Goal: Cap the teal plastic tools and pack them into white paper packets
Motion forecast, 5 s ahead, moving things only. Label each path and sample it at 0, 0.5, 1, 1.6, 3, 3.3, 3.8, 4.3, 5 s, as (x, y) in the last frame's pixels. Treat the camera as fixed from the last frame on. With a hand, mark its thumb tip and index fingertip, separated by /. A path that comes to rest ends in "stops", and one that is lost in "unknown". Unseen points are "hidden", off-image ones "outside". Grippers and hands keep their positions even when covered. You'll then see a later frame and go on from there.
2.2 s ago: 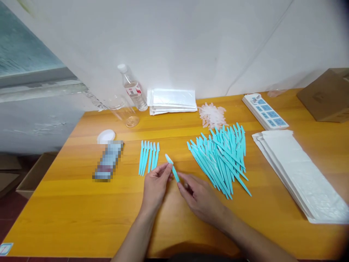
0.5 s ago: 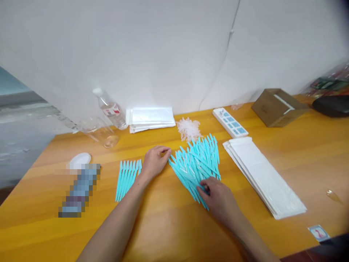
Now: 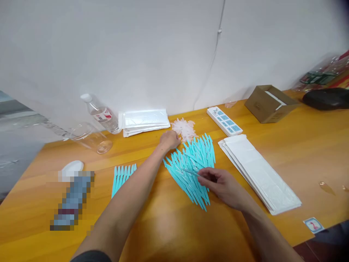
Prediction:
teal plastic tool: (197, 174) (158, 189) (137, 199) (143, 194) (139, 204) (130, 209) (125, 189) (128, 184) (128, 184)
small translucent cap: hidden (147, 185) (147, 193) (147, 191) (152, 196) (144, 180) (138, 168) stops
left hand: (180, 140)/(178, 142) (143, 184)/(143, 182) (142, 196)/(142, 194) (142, 200)/(145, 192) (153, 197)/(157, 199) (147, 189)/(149, 190) (124, 202)/(126, 189) (128, 208)/(124, 191) (144, 212)/(143, 195)
right hand: (199, 178)/(197, 180) (177, 184)/(173, 189) (167, 190)/(165, 194) (170, 189)/(166, 192) (165, 198)/(162, 201) (153, 197)/(159, 209) (141, 182)/(146, 189) (141, 190)/(147, 194) (188, 189)/(189, 186)

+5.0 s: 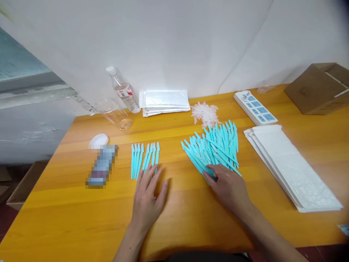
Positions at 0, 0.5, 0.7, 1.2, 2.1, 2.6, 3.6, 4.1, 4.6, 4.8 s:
teal plastic tool: hidden hidden (209, 166) (218, 161) (192, 170) (190, 172) (146, 164) (147, 161) stops
white paper packet: (294, 167) (294, 167) (294, 167) (294, 167) (294, 167) (294, 167) (294, 167) (300, 162) (306, 157) (237, 184)
small translucent cap: hidden hidden hidden hidden (168, 173) (166, 172) (148, 147) hidden hidden hidden
left hand: (164, 184)/(164, 169) (180, 173)/(183, 163) (181, 156)/(184, 150) (198, 120)/(195, 123) (164, 176)/(165, 171) (164, 173)/(167, 177) (149, 155)/(145, 161) (168, 181)/(168, 182) (189, 196)/(192, 190) (183, 186)/(181, 167)
right hand: (207, 171)/(207, 169) (210, 169)/(210, 167) (212, 168)/(212, 171) (221, 161)/(217, 166) (195, 171)/(192, 173) (193, 173)/(191, 177) (205, 171)/(203, 161) unknown

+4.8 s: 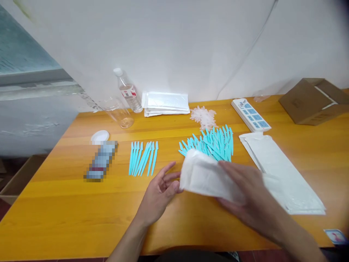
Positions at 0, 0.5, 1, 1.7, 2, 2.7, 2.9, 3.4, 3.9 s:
teal plastic tool: (134, 158) (134, 158) (134, 158) hidden hidden (137, 160) (135, 159) (151, 179) (187, 190)
white paper packet: (229, 182) (206, 210) (207, 200) (206, 197) (204, 191) (202, 197) (202, 196) (200, 189) (216, 189)
left hand: (179, 181)/(178, 165) (180, 201)/(173, 178) (134, 154)/(127, 155) (139, 153)/(135, 159) (135, 156)/(132, 160) (138, 156)/(135, 158) (138, 156)/(135, 160) (160, 182)/(160, 184) (188, 208)/(183, 191)
right hand: (225, 193)/(223, 165) (190, 215)/(181, 178) (193, 204)/(186, 174) (193, 201)/(186, 171) (192, 196)/(186, 167) (193, 205)/(188, 170) (193, 201)/(188, 168) (188, 192)/(186, 162) (202, 183)/(206, 157)

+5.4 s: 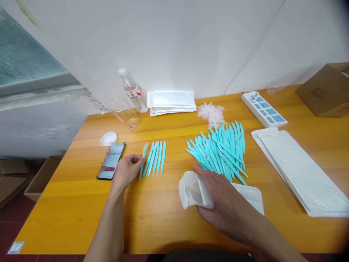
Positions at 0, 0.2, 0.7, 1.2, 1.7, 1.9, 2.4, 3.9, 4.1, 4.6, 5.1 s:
teal plastic tool: (149, 159) (149, 159) (149, 159) (142, 159) (191, 191) (199, 193) hidden hidden hidden hidden hidden
teal plastic tool: (152, 159) (152, 159) (152, 159) (152, 159) (152, 159) (154, 156) (119, 208) hidden hidden hidden hidden
teal plastic tool: (159, 159) (159, 159) (159, 159) (159, 159) (159, 159) (159, 159) (159, 159) (159, 159) (159, 159) (151, 158) (194, 196)
white paper packet: (214, 195) (214, 193) (211, 196) (211, 191) (210, 193) (211, 199) (208, 196) (196, 212) (202, 216) (203, 199) (202, 198)
right hand: (205, 203)/(192, 171) (205, 199)/(195, 165) (205, 207)/(200, 165) (204, 199)/(200, 161) (203, 202)/(198, 163) (210, 212)/(211, 164) (204, 208)/(204, 164) (198, 225)/(195, 171) (208, 229)/(199, 177) (212, 216)/(194, 173) (209, 214)/(200, 170)

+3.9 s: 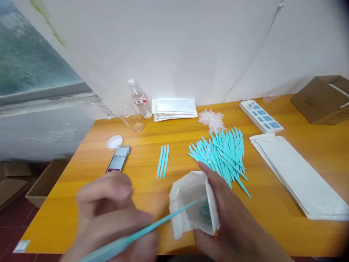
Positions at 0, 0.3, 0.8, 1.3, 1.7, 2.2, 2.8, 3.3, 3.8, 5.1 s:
teal plastic tool: (160, 162) (160, 162) (156, 160) (196, 193) hidden hidden hidden hidden hidden hidden
white paper packet: (199, 204) (204, 209) (205, 198) (204, 196) (226, 203) (205, 193) (205, 191) (199, 187) (174, 177) (179, 101)
small translucent cap: (167, 147) (167, 147) (167, 147) (167, 147) (167, 147) (167, 147) (161, 140) hidden hidden hidden
left hand: (143, 227)/(143, 224) (156, 174)/(159, 166) (156, 156)/(154, 160) (163, 168)/(164, 162) (163, 160)/(161, 164) (183, 213)/(177, 186) (161, 158)/(160, 162) (190, 261)/(162, 181) (171, 181)/(140, 146) (173, 99)/(170, 96)
right hand: (200, 218)/(198, 168) (210, 223)/(201, 174) (213, 213)/(197, 173) (211, 211)/(202, 169) (219, 215)/(221, 168) (204, 207)/(213, 162) (213, 208)/(205, 165) (195, 205)/(211, 154) (173, 197)/(193, 161) (189, 104)/(189, 98)

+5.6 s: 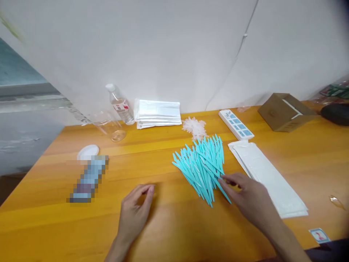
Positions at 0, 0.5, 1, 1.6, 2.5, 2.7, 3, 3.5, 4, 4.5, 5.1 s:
teal plastic tool: (187, 174) (185, 173) (169, 198) (180, 179) (172, 181) (166, 181) (147, 170) stops
teal plastic tool: hidden hidden hidden hidden hidden hidden hidden (191, 175) (204, 162) (186, 168) (181, 168)
small translucent cap: hidden hidden hidden (168, 144) (156, 182) (151, 180) (147, 155) (148, 155) stops
left hand: (153, 190)/(155, 191) (155, 197)/(158, 198) (182, 129)/(182, 130) (167, 146)/(167, 147) (155, 183)/(152, 185) (155, 178)/(154, 178) (150, 159)/(148, 161) (161, 141)/(158, 145) (181, 127)/(178, 135) (185, 166)/(183, 176) (183, 166)/(181, 175)
right hand: (220, 180)/(219, 179) (191, 177)/(189, 177) (180, 199)/(178, 203) (187, 184)/(183, 187) (181, 183)/(178, 187) (175, 186)/(170, 186) (180, 193)/(179, 195) (194, 179)/(193, 183) (213, 171)/(209, 171) (202, 177)/(196, 175) (199, 177)/(197, 168)

